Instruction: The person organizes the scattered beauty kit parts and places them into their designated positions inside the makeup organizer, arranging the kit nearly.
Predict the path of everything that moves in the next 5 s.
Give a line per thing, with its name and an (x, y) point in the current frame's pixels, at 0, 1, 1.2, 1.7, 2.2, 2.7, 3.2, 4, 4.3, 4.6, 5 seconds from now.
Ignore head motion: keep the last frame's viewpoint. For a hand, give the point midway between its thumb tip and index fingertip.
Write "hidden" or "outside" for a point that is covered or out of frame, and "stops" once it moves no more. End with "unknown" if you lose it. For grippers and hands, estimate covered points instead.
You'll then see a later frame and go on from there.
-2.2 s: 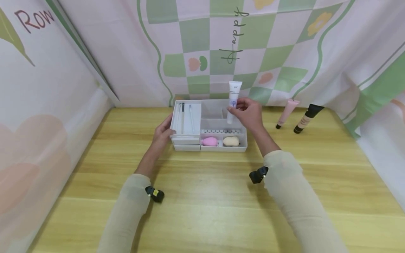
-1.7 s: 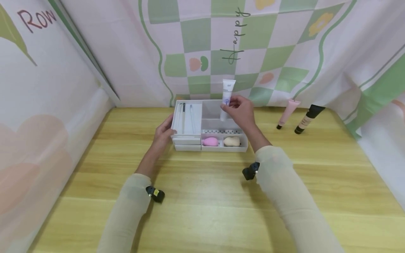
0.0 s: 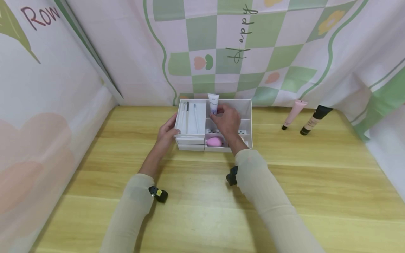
right hand: (221, 112) (221, 114) (221, 114) (224, 112) (233, 112) (239, 111) (253, 111) (291, 110) (305, 110) stops

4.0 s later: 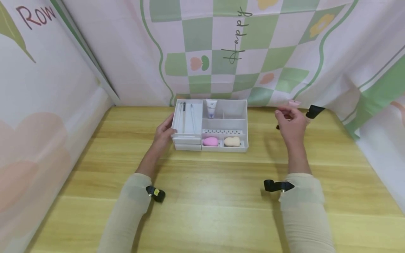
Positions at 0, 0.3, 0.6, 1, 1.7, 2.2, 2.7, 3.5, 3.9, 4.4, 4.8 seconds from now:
pink cosmetic tube: (290, 108) (290, 108) (290, 108) (288, 113) (287, 114) (285, 108) (283, 105) (266, 105) (262, 103) (253, 100) (248, 98)
right hand: (285, 110) (298, 110) (302, 110) (300, 108) (299, 109) (297, 102) (296, 97) (278, 98) (272, 96) (263, 94) (257, 92)

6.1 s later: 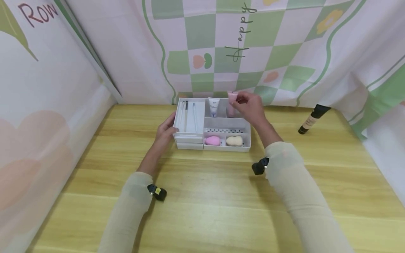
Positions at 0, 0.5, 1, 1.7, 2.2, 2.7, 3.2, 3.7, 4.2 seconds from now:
right hand: (241, 100) (238, 103) (239, 106) (241, 107) (242, 107) (241, 107) (245, 106) (253, 108) (276, 108)

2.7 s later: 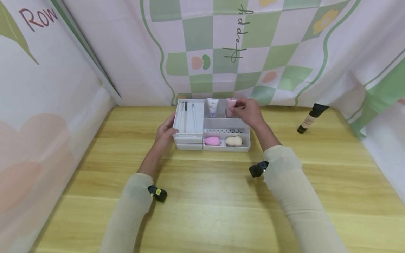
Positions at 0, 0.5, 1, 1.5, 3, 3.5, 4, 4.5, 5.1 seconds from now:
black and beige cosmetic tube: (311, 118) (311, 118) (311, 118) (311, 118) (311, 118) (311, 119) (311, 118) (307, 109) (289, 99)
right hand: (240, 107) (244, 106) (252, 108) (274, 108) (330, 111) (321, 113) (323, 112) (319, 103) (301, 92)

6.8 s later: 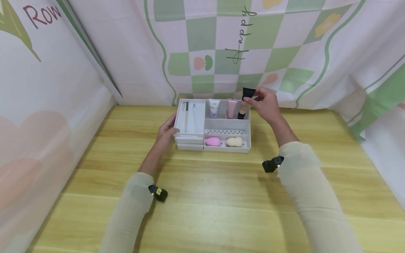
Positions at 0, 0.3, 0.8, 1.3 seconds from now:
right hand: (255, 97) (254, 101) (254, 103) (252, 105)

